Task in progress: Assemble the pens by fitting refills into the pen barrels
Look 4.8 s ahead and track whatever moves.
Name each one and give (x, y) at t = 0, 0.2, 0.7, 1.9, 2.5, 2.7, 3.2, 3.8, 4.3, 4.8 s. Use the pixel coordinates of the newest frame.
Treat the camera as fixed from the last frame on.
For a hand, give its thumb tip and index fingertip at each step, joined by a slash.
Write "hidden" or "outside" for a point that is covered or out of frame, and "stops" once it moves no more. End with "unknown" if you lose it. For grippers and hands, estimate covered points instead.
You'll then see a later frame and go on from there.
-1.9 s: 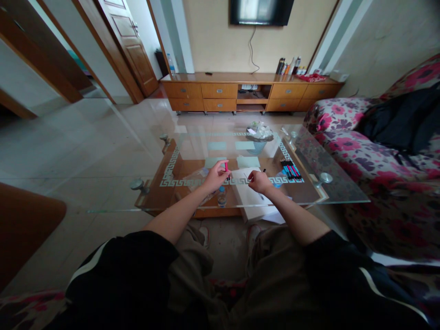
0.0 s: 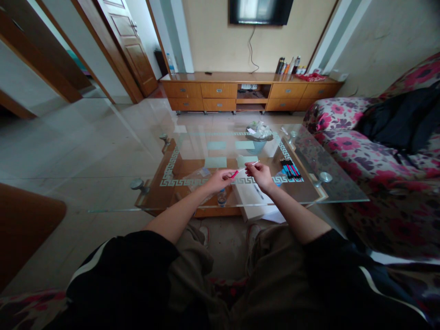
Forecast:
pink pen barrel: (234, 174) (234, 174) (235, 175) (236, 176) (235, 176) (236, 176) (238, 182) (236, 183) (234, 184) (231, 182)
thin white pen refill: (249, 166) (250, 166) (247, 168) (245, 170) (245, 170) (246, 170) (242, 172) (240, 172) (237, 170) (232, 166)
left hand: (237, 180)/(239, 172) (236, 179)/(238, 176) (236, 177)/(236, 182) (238, 180)/(237, 183) (237, 179)/(236, 182) (238, 180)/(237, 181) (242, 187)/(238, 185) (240, 184)/(239, 176) (240, 183)/(241, 172) (236, 178)/(236, 172)
right hand: (247, 164)/(246, 166) (245, 166)/(249, 164) (245, 167)/(246, 170) (244, 167)/(244, 170) (244, 167)/(244, 170) (244, 167)/(244, 171) (240, 170)/(242, 176) (238, 173)/(238, 178) (240, 171)/(241, 177) (264, 168)/(262, 165)

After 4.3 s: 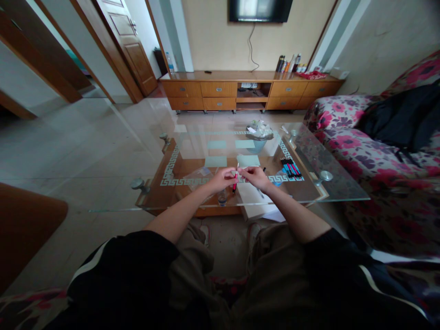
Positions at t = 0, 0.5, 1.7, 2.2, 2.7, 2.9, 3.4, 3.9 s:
black pen grip section: hidden (254, 174) (254, 174) (257, 174) (257, 173) (256, 172) (248, 167) (248, 166)
right hand: (241, 170)/(242, 176) (265, 167)/(262, 164) (254, 177)/(254, 169) (258, 178)/(256, 168) (256, 179)/(257, 169) (255, 177)/(257, 169) (252, 166)/(253, 165) (253, 164)/(253, 164)

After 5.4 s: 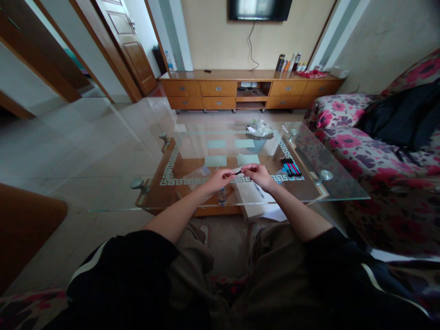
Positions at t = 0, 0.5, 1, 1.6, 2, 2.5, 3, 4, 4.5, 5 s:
thin white pen refill: (233, 174) (233, 173) (237, 170) (227, 160) (224, 160) (225, 161) (227, 163) (235, 173) stops
black pen grip section: (238, 172) (239, 170) (248, 163) hidden hidden hidden hidden hidden hidden hidden
left hand: (236, 177)/(237, 178) (237, 176)/(236, 179) (234, 176)/(234, 179) (230, 165)/(229, 167) (226, 165)/(226, 167) (226, 166)/(227, 168) (229, 168)/(228, 170) (234, 177)/(234, 180) stops
right hand: (242, 171)/(242, 170) (243, 168)/(245, 162) (254, 160)/(257, 156) (242, 165)/(240, 166) (242, 167)/(241, 167) (244, 166)/(243, 166) (242, 169)/(241, 167) (241, 165)/(243, 164) (241, 166)/(242, 165) (237, 171)/(238, 168)

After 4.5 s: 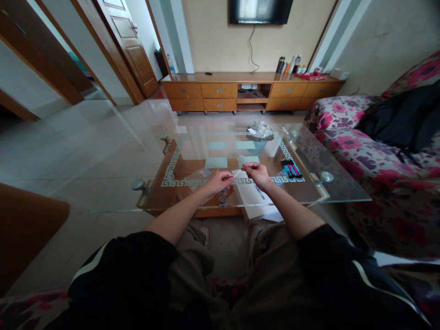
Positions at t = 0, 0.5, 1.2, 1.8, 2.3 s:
right hand: (242, 168)/(243, 166) (238, 173)/(238, 170) (252, 161)/(250, 161) (248, 162)/(250, 159) (247, 160)/(249, 159)

